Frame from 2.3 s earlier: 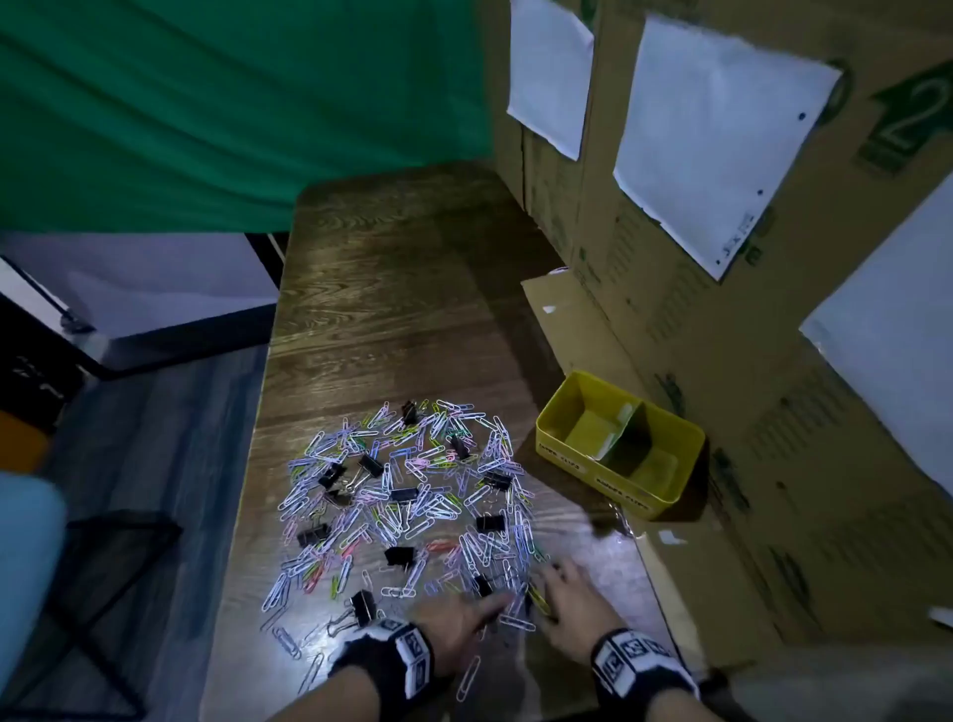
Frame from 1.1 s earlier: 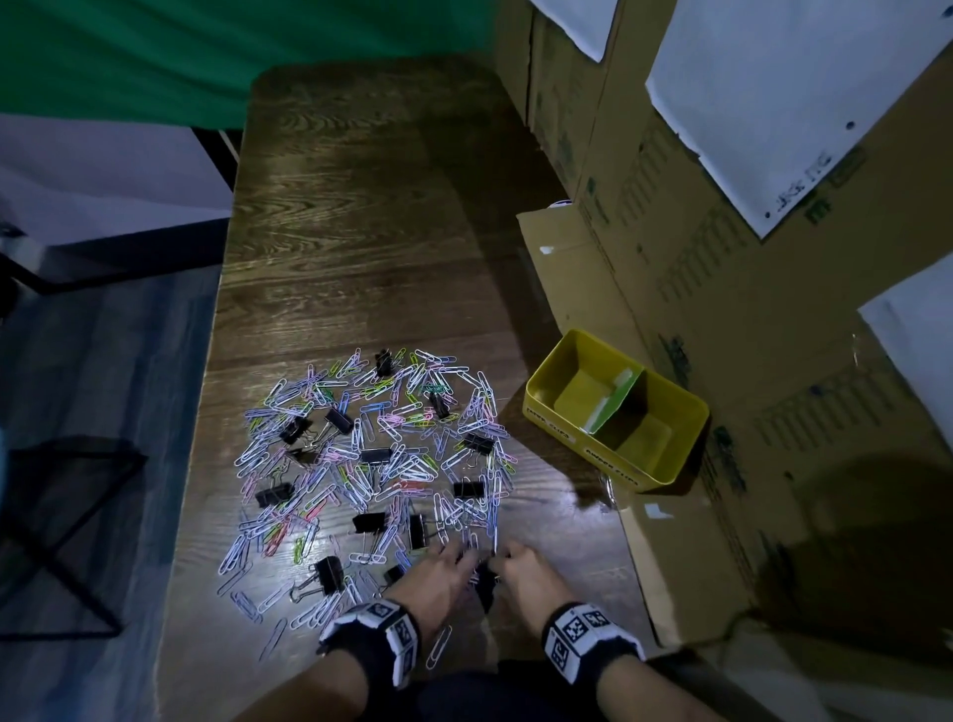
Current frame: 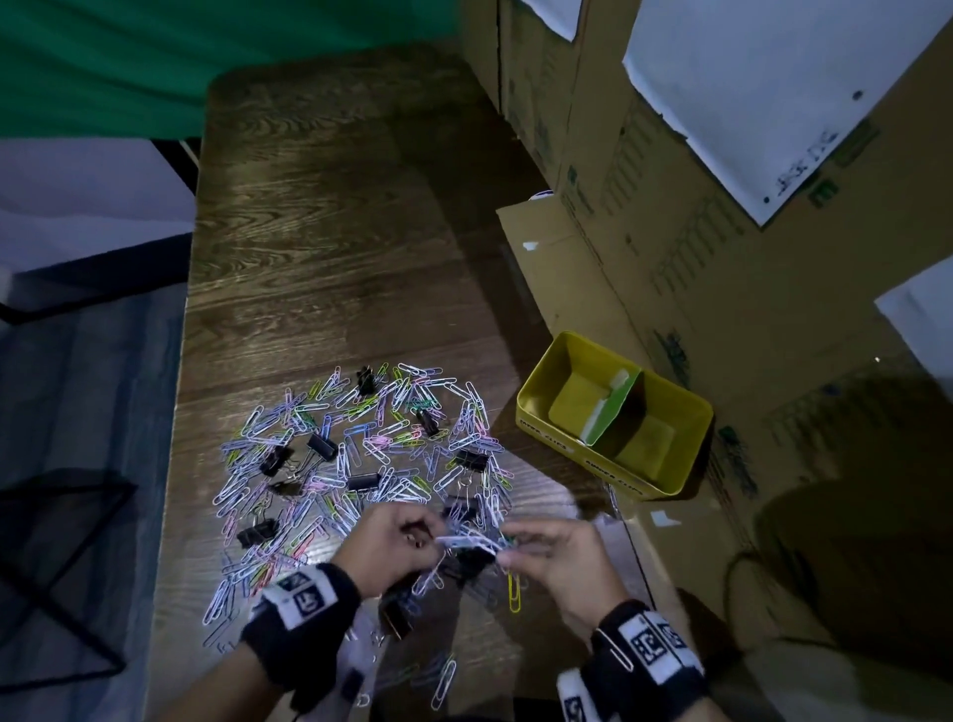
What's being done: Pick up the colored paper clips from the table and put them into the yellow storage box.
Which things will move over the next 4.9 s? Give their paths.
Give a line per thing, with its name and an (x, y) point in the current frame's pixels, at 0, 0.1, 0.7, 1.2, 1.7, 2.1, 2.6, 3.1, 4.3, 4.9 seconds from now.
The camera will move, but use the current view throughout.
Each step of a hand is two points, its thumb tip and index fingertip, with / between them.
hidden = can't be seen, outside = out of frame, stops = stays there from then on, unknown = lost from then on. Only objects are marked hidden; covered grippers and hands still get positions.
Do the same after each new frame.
bunch of colored paper clips: (476, 546) (483, 509) (569, 379) (555, 396) (555, 396) (555, 396) (555, 396) (555, 396) hidden hidden
bunch of pale paper clips: hidden hidden hidden hidden hidden (484, 568) (481, 567) (488, 577) (558, 453) (562, 373)
black binder clip: (462, 509) (462, 510) (463, 515) (463, 520) (408, 491) stops
left hand: (438, 556)/(451, 548) (453, 514)/(460, 501) (569, 392)/(571, 388) (467, 528)/(477, 486) (404, 486)/(417, 476) (466, 582)/(482, 523) (451, 590)/(490, 519) (473, 571)/(490, 531) (562, 387)/(552, 383) (466, 493)/(470, 490)
right hand: (496, 568)/(495, 535) (507, 536)/(509, 500) (571, 387)/(578, 373) (489, 503)/(477, 484) (488, 573)/(473, 519) (486, 614)/(488, 521) (477, 608)/(507, 518) (495, 592)/(493, 539) (545, 479)/(562, 442) (559, 390)/(574, 368)

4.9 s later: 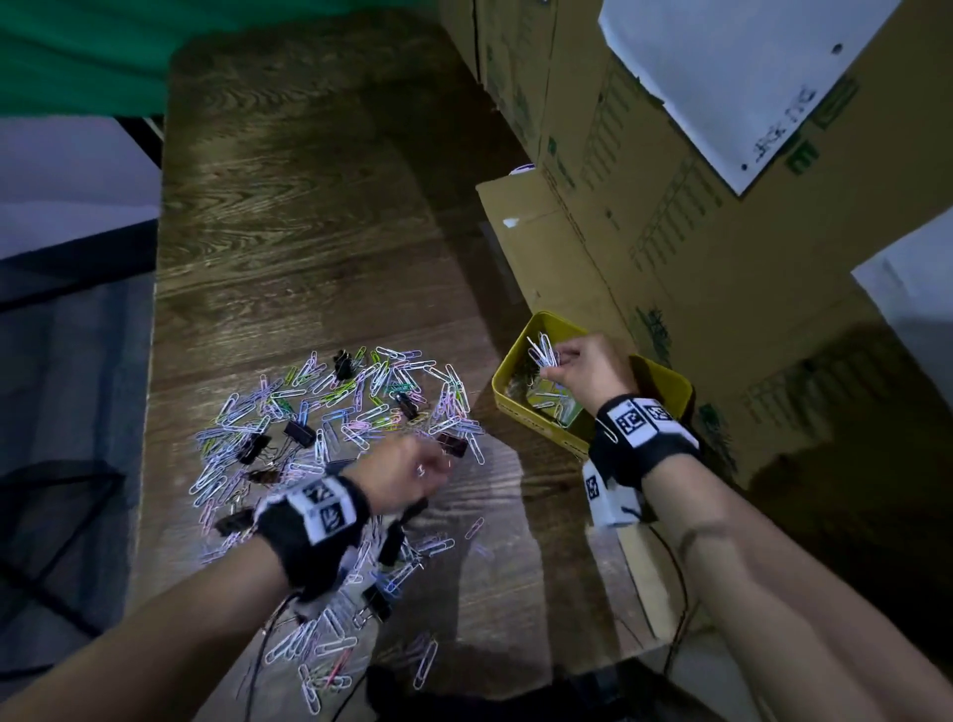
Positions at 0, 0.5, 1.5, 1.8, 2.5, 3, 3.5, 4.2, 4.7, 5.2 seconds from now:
bunch of pink and white paper clips: hidden hidden hidden hidden hidden (432, 565) (437, 553) (448, 521) (547, 412) (547, 360)
small bunch of colored paper clips: hidden hidden hidden hidden hidden hidden hidden (406, 514) (535, 358) hidden
black binder clip: (340, 541) (340, 541) (340, 541) (325, 515) (315, 502) stops
black binder clip: (377, 601) (377, 601) (379, 598) (344, 547) (347, 524) stops
left hand: (445, 475)/(450, 472) (404, 574)/(428, 527) (394, 620)/(383, 581) (344, 567)/(354, 526) (361, 672)/(366, 649) (410, 590)/(427, 524) (408, 550)/(422, 531) (404, 528)/(405, 513) (537, 364)/(536, 359) (489, 429)/(504, 444)
right hand: (539, 370)/(555, 347) (489, 423)/(482, 408) (414, 584)/(400, 588) (409, 602)/(377, 561) (431, 605)/(448, 526) (435, 606)/(448, 513) (455, 561)/(457, 539) (467, 536)/(467, 530) (536, 428)/(540, 415) (549, 380)/(548, 375)

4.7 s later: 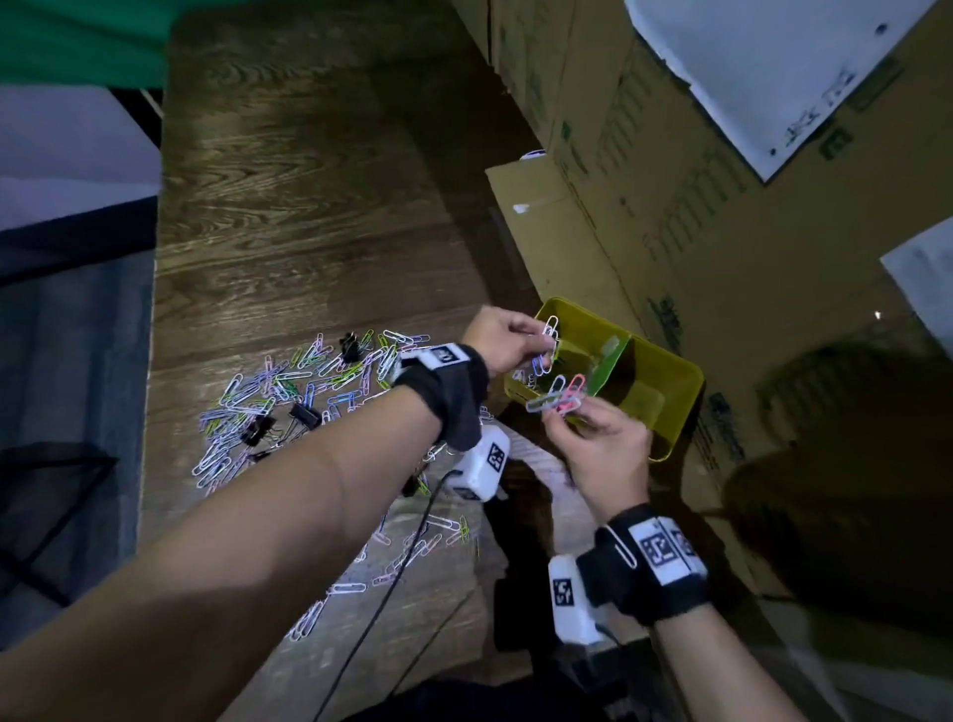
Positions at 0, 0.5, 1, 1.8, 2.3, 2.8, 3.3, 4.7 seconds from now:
bunch of pink and white paper clips: (560, 396) (556, 346) hidden hidden hidden hidden hidden hidden
bunch of colored paper clips: hidden hidden hidden (448, 536) (424, 555) (428, 545) (432, 540) (578, 350)
left hand: (548, 349)/(547, 343) (500, 414)/(514, 428) (419, 514)/(440, 480) (418, 524)/(439, 486) (370, 584)/(402, 544) (414, 583)/(427, 521) (399, 617)/(409, 587) (547, 375)/(550, 375)
right hand: (549, 413)/(553, 399) (557, 366)/(556, 361) (478, 451)/(472, 440) (468, 545)/(460, 507) (430, 589)/(457, 497) (442, 568)/(449, 507) (451, 558)/(440, 547) (568, 354)/(581, 330)

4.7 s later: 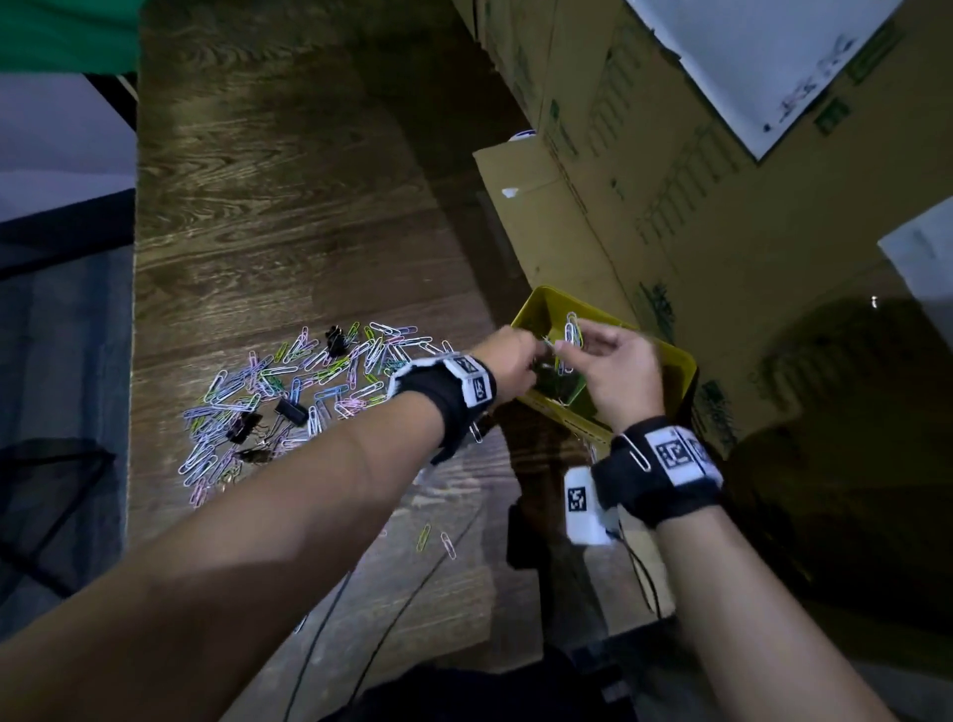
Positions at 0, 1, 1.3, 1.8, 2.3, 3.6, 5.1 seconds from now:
yellow storage box: (599, 369) (591, 404) (603, 403) stops
bunch of pale paper clips: hidden hidden hidden hidden (440, 425) (467, 463) (495, 355)
black binder clip: (445, 429) (445, 429) (448, 437) (359, 421) hidden hidden hidden
left hand: (537, 367)/(539, 366) (449, 447)/(454, 408) (438, 440)/(448, 426) (357, 427)/(366, 413) (405, 410)/(417, 392) (458, 477)/(465, 433) (500, 360)/(513, 340)
right hand: (556, 345)/(570, 320) (517, 432)/(512, 419) (520, 411)/(523, 386) (442, 412)/(429, 350) (438, 454)/(435, 413) (451, 502)/(482, 431) (540, 438)/(538, 426)

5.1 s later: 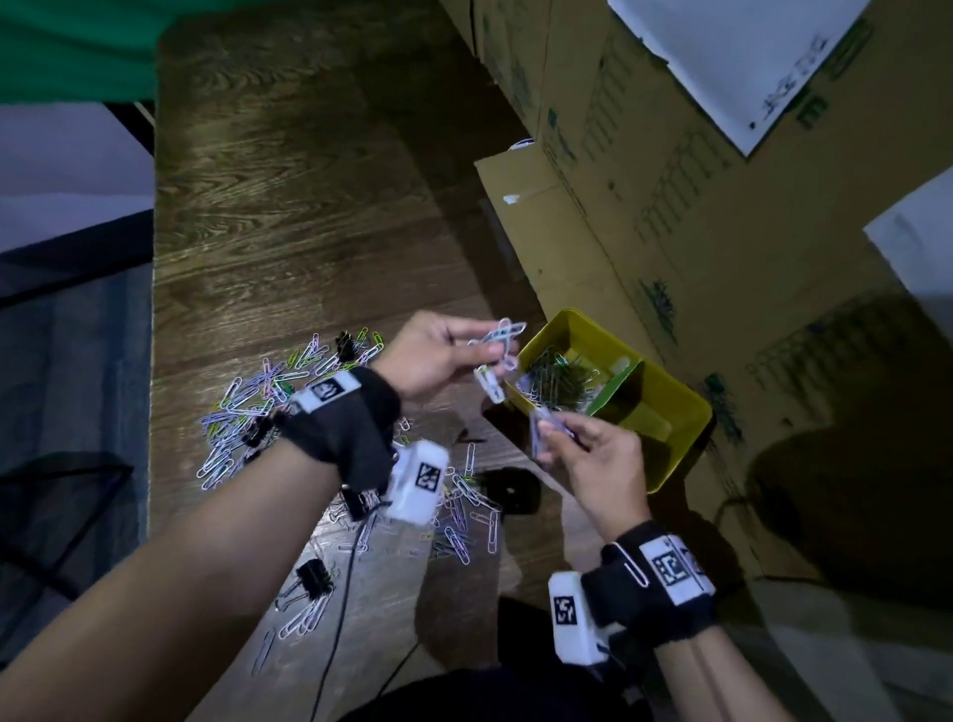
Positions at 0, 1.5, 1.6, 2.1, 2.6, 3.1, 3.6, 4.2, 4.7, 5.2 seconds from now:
bunch of colored paper clips: (465, 518) (462, 527) (459, 529) (453, 525) (467, 519) (462, 482) (549, 366) (553, 359) hidden hidden
left hand: (502, 356)/(514, 337) (421, 577)/(435, 496) (431, 563)/(439, 488) (441, 522)/(457, 508) (433, 515)/(446, 499) (435, 498)/(429, 502) (535, 371)/(519, 373) (469, 391)/(480, 385) (430, 562)/(448, 523) (433, 551)/(442, 526)
right hand: (544, 431)/(541, 420) (468, 554)/(494, 467) (461, 577)/(499, 483) (476, 528)/(473, 515) (462, 529)/(479, 495) (463, 489)/(481, 460) (543, 381)/(557, 362) (538, 370)/(555, 347) (470, 498)/(468, 468) (465, 537)/(460, 507)

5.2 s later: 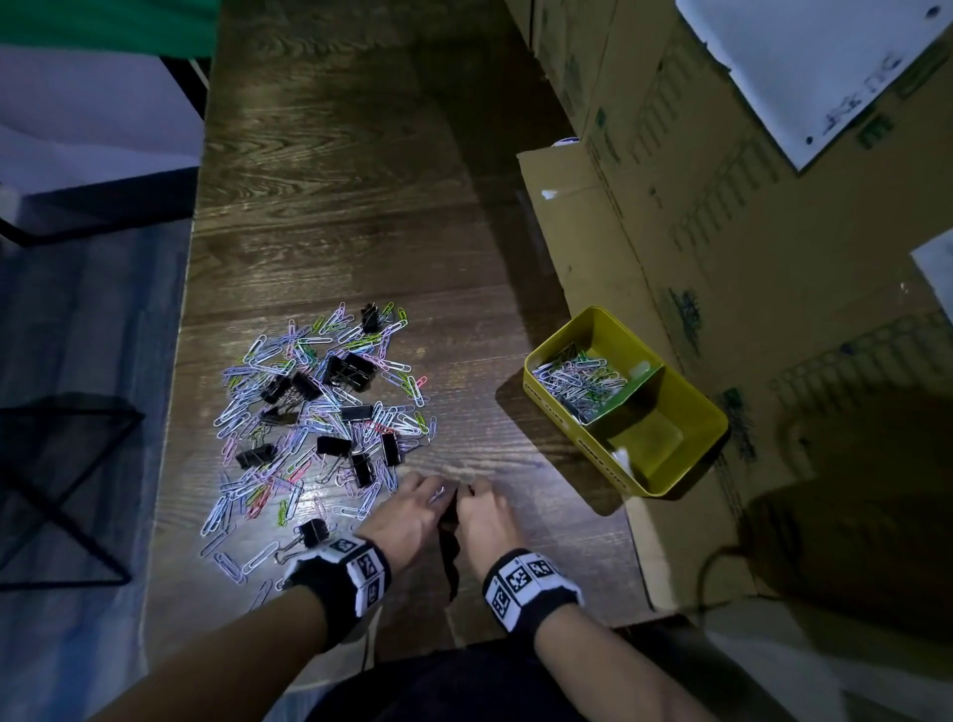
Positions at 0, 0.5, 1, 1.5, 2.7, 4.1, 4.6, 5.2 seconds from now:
small bunch of colored paper clips: (447, 493) (444, 494) (441, 496) (438, 513) (432, 514) (390, 523) (376, 497) (581, 358)
left hand: (435, 526)/(445, 505) (419, 553)/(441, 526) (430, 497)/(442, 477) (397, 491)/(409, 492) (433, 504)/(417, 514) (392, 513)/(400, 505) (376, 494)/(390, 500) (570, 337)/(578, 339)
right hand: (468, 517)/(466, 488) (481, 516)/(463, 492) (474, 514)/(465, 503) (478, 512)/(467, 502) (441, 526)/(449, 515) (389, 544)/(419, 549) (408, 548)/(416, 560) (583, 343)/(561, 349)

